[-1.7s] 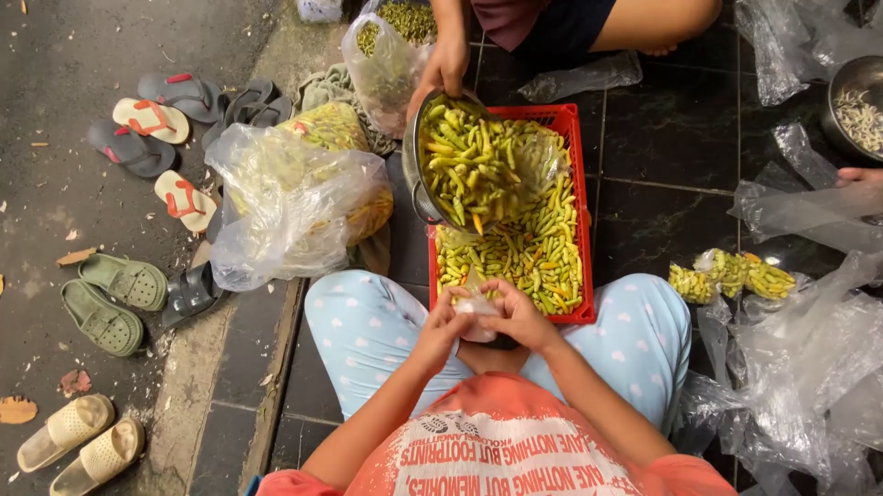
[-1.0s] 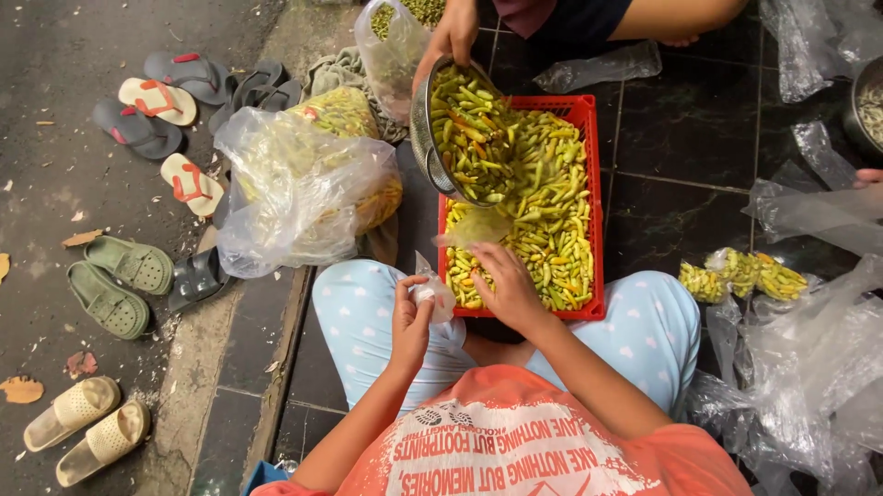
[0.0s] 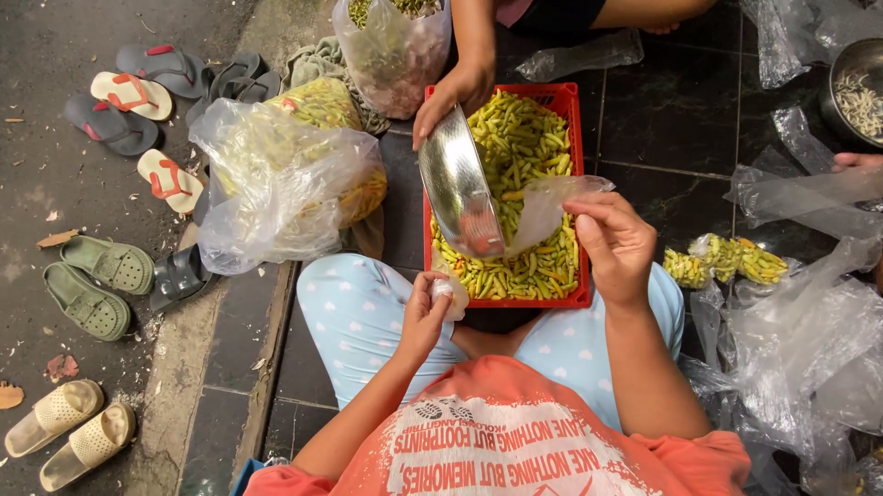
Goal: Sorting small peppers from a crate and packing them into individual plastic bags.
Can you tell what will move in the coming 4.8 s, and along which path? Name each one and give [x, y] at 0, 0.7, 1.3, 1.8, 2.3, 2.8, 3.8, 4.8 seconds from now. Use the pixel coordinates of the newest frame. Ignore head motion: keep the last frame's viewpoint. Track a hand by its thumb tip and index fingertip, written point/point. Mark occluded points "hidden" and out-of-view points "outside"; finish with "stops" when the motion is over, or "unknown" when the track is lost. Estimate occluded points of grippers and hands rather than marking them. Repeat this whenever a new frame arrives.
small clear plastic bag: [448, 291] [453, 290] [451, 283] [460, 280] [485, 299] [449, 277] [463, 256] [467, 255]
long empty clear plastic bag: [552, 204] [675, 191] [595, 251] stops
left hand: [443, 294]/[442, 279] [453, 292]/[450, 280] [440, 278]/[441, 276] [451, 281]/[451, 276] [474, 305]/[473, 283] [460, 312]/[459, 307] [461, 280]/[460, 274] [473, 273]/[466, 270]
right hand: [579, 218]/[569, 206] [731, 211]/[710, 210] [592, 288]/[585, 284] [555, 252]/[562, 242] [495, 293]/[501, 281] [471, 311]/[476, 304] [488, 176]/[494, 165] [540, 156]/[529, 159]

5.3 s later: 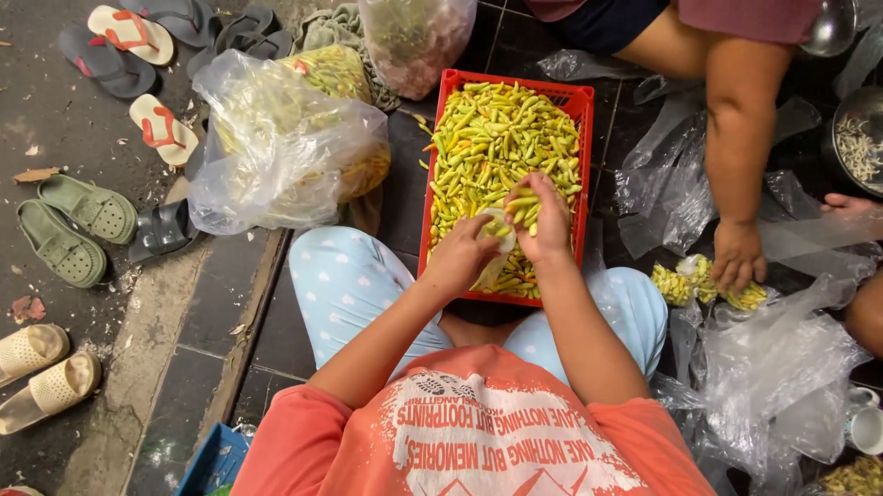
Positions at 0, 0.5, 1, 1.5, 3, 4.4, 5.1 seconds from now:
small clear plastic bag: [495, 238] [497, 234] [494, 240] [505, 240] [493, 233] [489, 262] [463, 249]
handful of small green peppers: [524, 209] [500, 224] [498, 229] [511, 233] [500, 235] hidden hidden
left hand: [498, 253]/[494, 247] [501, 257]/[497, 255] [499, 260]/[497, 255] [504, 263]/[501, 262] [499, 255]/[498, 254] [494, 282]/[490, 282] [467, 254]/[466, 248]
right hand: [538, 174]/[524, 185] [505, 192]/[500, 207] [499, 201]/[492, 212] [532, 196]/[522, 202] [506, 227]/[509, 229] [490, 249]/[500, 244] [487, 219]/[508, 197]

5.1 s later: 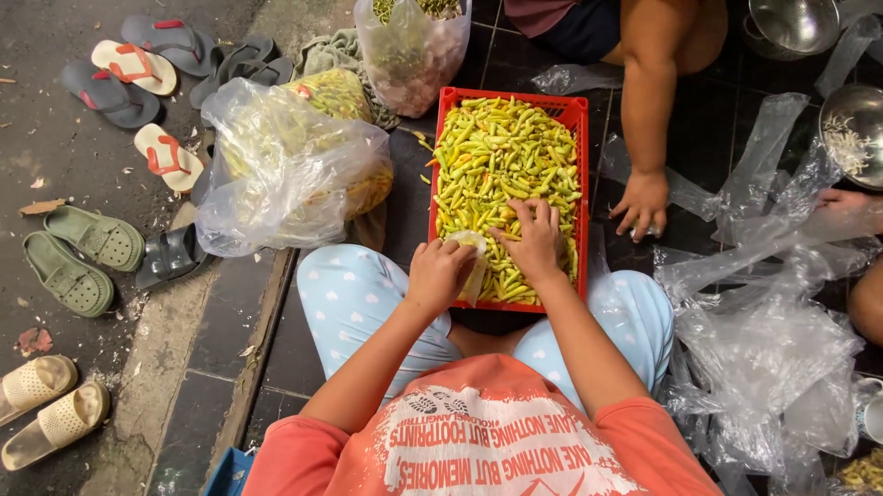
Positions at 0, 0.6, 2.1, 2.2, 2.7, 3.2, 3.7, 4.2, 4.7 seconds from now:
small clear plastic bag: [469, 258] [473, 241] [482, 254] [481, 254] [484, 244] stops
handful of small green peppers: hidden [536, 217] [493, 245] [490, 248] hidden hidden hidden hidden hidden
left hand: [473, 262]/[472, 256] [471, 260]/[472, 252] [493, 276]/[492, 272] [492, 274]/[492, 270] [489, 263]/[488, 263] [481, 270]/[484, 255] [479, 264]/[479, 246] [484, 262]/[479, 256] [484, 261]/[487, 252]
right hand: [491, 227]/[510, 205] [536, 182]/[526, 187] [523, 204]/[501, 205] [526, 207]/[499, 209] [500, 236]/[505, 223] [477, 211]/[494, 185] [529, 178]/[526, 177] [542, 172]/[530, 184] [545, 177]/[530, 175]

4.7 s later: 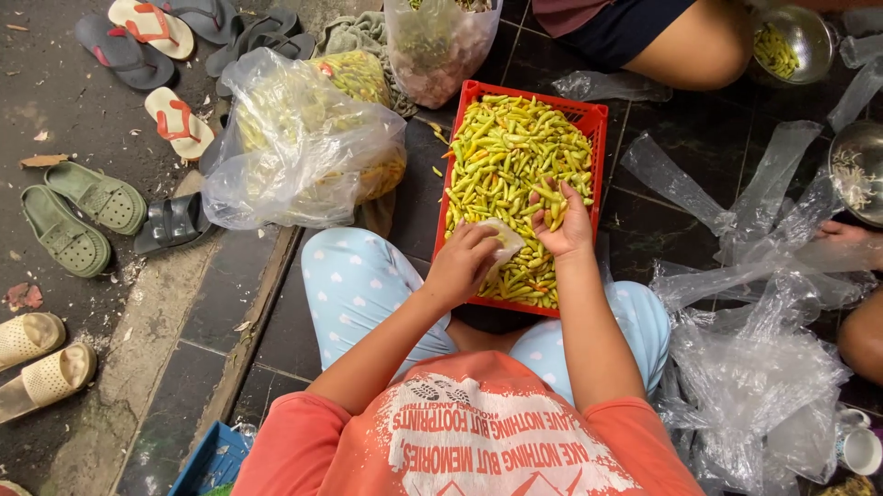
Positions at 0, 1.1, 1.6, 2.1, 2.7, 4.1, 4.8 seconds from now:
handful of small green peppers: [550, 207] [514, 228] [511, 231] [513, 247] [514, 245] [505, 239] [502, 239]
right hand: [562, 181]/[546, 177] [521, 203]/[521, 198] [512, 228]/[499, 233] [500, 245]/[500, 238] [497, 249]/[501, 226] [506, 234]/[506, 225] [516, 211]/[519, 210]

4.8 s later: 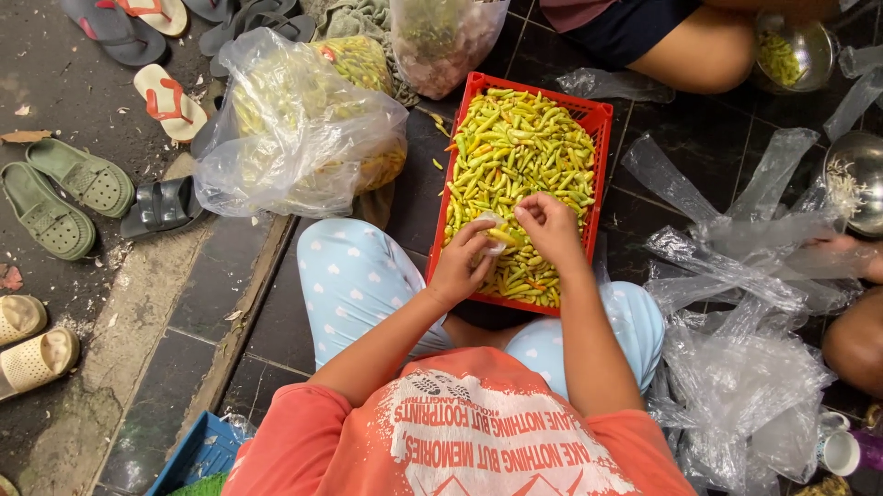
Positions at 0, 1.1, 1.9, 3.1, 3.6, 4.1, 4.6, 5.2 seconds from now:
small clear plastic bag: [491, 236] [496, 227] [487, 228] [499, 236] [500, 238] [510, 240] stops
handful of small green peppers: hidden hidden [547, 217] [517, 216] [519, 226] [529, 226] hidden hidden
left hand: [492, 253]/[495, 247] [496, 243]/[502, 240] [491, 246]/[494, 238] [499, 254]/[501, 248] [508, 263]/[513, 257] stops
right hand: [515, 210]/[518, 209] [537, 199]/[551, 186] [554, 189]/[547, 191] [509, 196]/[512, 204] [518, 199]/[515, 216] [518, 202]/[534, 216] [540, 189]/[530, 209] [555, 207]/[520, 218]

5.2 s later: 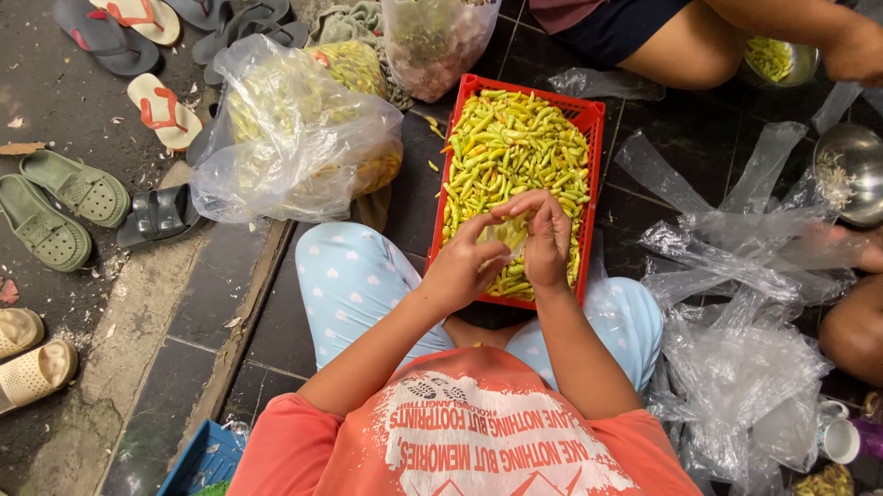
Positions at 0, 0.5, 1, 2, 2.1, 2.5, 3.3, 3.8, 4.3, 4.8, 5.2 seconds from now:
small clear plastic bag: [505, 237] [506, 243] [510, 240] [496, 223] [494, 219] [505, 221] [493, 222] [502, 224] [509, 224] [510, 229] [511, 235]
handful of small green peppers: hidden hidden hidden hidden hidden hidden [545, 227] [561, 216] [541, 206] [530, 219] [521, 229]
left hand: [504, 260]/[506, 257] [510, 268]/[510, 267] [498, 259]/[500, 252] [491, 243]/[500, 238] [489, 240]/[499, 236] [501, 241]/[510, 242] [493, 244]/[499, 239] [501, 246]/[505, 244] [512, 249]/[517, 246] [515, 254]/[524, 250] [512, 261]/[523, 254]
right hand: [551, 203]/[517, 215] [571, 238]/[522, 202] [486, 328]/[479, 322] [467, 329]/[457, 319] [474, 317]/[471, 308] [495, 244]/[512, 228] [559, 211]/[544, 202] [581, 187]/[566, 187] [563, 178]/[548, 179] [548, 194]/[544, 189] [532, 204]/[534, 196]

